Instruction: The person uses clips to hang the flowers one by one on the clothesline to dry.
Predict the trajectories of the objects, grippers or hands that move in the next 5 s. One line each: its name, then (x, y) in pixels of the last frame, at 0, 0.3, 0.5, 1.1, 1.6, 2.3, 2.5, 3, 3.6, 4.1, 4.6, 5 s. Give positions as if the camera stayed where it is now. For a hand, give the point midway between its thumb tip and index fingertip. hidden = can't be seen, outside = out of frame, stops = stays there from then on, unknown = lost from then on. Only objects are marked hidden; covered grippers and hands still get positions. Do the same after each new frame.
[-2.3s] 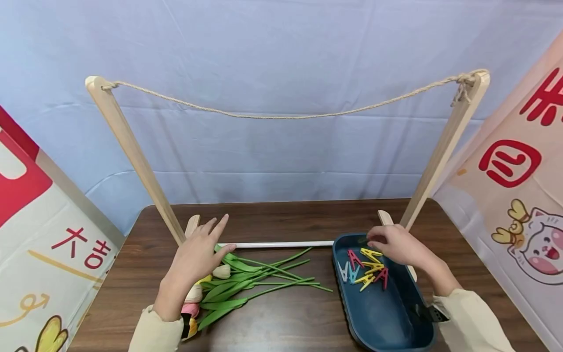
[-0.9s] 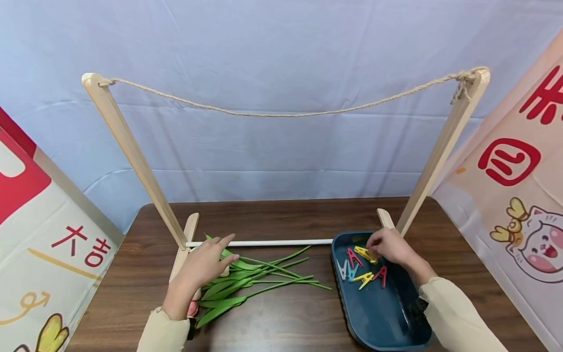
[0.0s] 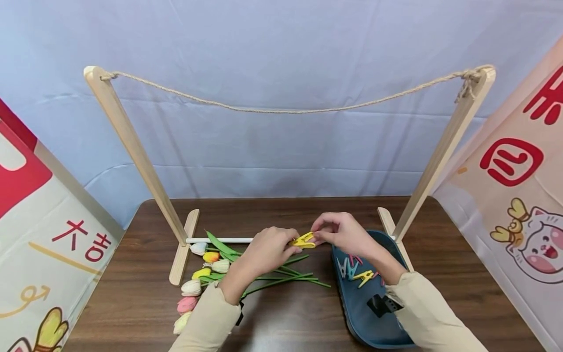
yellow clothespin: (304, 241) (298, 237) (297, 235) (320, 236) (323, 240) (339, 240) (340, 240) (336, 236) (327, 231) (292, 196) (244, 139) (231, 101)
pale blue-white tulip: (230, 252) (230, 252) (230, 252) (230, 252) (245, 253) (242, 245) (239, 232) (228, 180) (203, 146) stops
left hand: (307, 246) (300, 243) (300, 241) (257, 243) (249, 247) (241, 242) (234, 234) (230, 196) (213, 169) stops
right hand: (320, 233) (314, 238) (314, 237) (335, 235) (338, 240) (354, 237) (355, 237) (350, 234) (341, 229) (308, 194) (261, 139) (248, 102)

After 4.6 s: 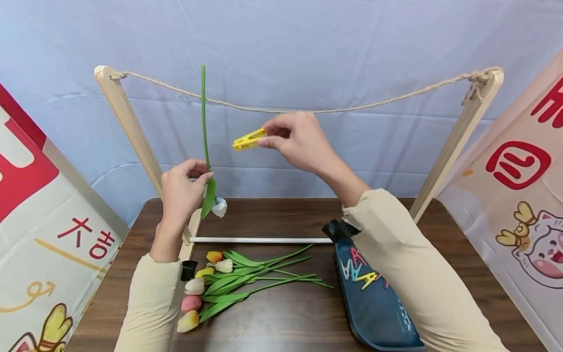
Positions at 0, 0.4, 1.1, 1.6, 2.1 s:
yellow clothespin: (250, 140) (237, 102) (236, 107) (231, 113) (229, 113)
pale blue-white tulip: (206, 146) (209, 147) (215, 153) (217, 159) (220, 159)
left hand: (217, 170) (219, 171) (223, 176) (225, 180) (227, 180)
right hand: (266, 140) (253, 103) (255, 105) (250, 111) (247, 109)

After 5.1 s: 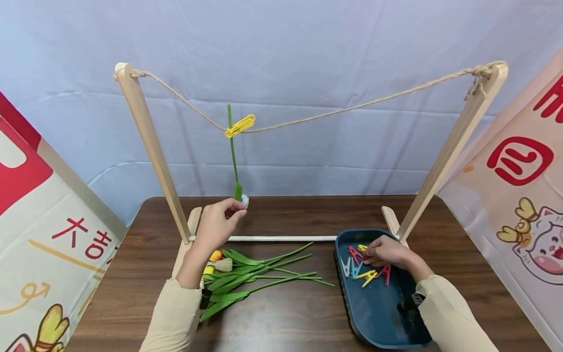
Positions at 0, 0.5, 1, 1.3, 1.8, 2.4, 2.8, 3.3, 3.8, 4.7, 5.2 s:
red clothespin: (355, 254) (358, 252) (356, 240) (326, 236) (304, 241) (302, 233) (301, 230) (325, 225) (334, 226) (342, 225) (344, 227)
pink tulip: (242, 279) (242, 279) (242, 279) (242, 279) (242, 279) (242, 279) (242, 279) (242, 279) (242, 276) (252, 265) (248, 236)
left hand: (252, 211) (260, 219) (276, 229) (297, 238) (302, 243) (299, 237) (297, 233) (273, 259) (264, 265) (260, 259) (255, 236)
right hand: (372, 255) (375, 250) (372, 232) (344, 226) (323, 230) (319, 232) (318, 229) (339, 224) (349, 226) (358, 224) (360, 225)

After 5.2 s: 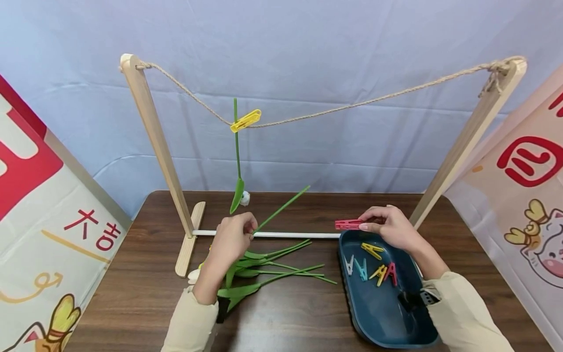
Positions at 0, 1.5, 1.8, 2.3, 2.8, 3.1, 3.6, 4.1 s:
red clothespin: (350, 225) (328, 192) (305, 158) (286, 117) (283, 118) (279, 122) (271, 129) (270, 133)
pink tulip: (253, 233) (261, 174) (261, 173) (261, 172) (260, 172) (259, 173) stops
left hand: (259, 233) (267, 179) unknown
right hand: (365, 223) (344, 189) (324, 156) (306, 116) (302, 115) (297, 119) (288, 126) (288, 130)

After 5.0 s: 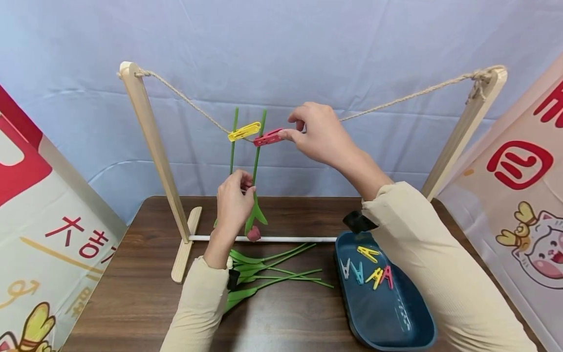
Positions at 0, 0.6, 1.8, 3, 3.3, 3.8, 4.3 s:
yellow clothespin: (369, 253) (369, 253) (368, 255) (362, 234) (334, 225) (310, 229) (303, 220)
left hand: (260, 184) (260, 184) (255, 193) (270, 203) (299, 222) (309, 233) (300, 225)
right hand: (290, 131) (310, 136) (383, 255) (379, 235) (354, 226) (332, 230) (323, 221)

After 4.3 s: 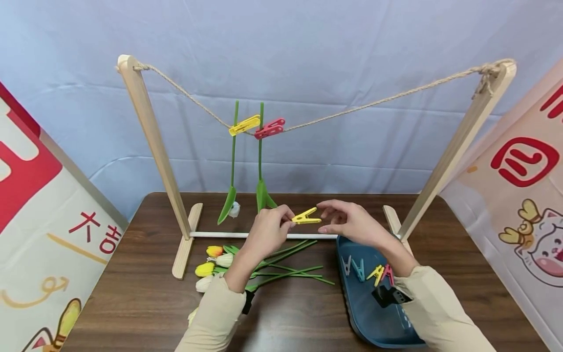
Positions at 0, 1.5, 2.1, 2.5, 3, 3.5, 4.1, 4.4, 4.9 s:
yellow clothespin: (305, 217) (352, 219) (356, 222) (358, 221) (358, 221) (354, 214) (334, 156) (321, 119) (308, 116)
cream-yellow tulip: (258, 286) (257, 283) (257, 286) (259, 269) (262, 217) (281, 180) stops
left hand: (302, 222) (265, 276) (264, 280) (255, 273) (262, 224) (285, 189) (285, 185) stops
right hand: (325, 217) (368, 219) (373, 220) (374, 219) (374, 219) (371, 212) (353, 155) (340, 118) (324, 110)

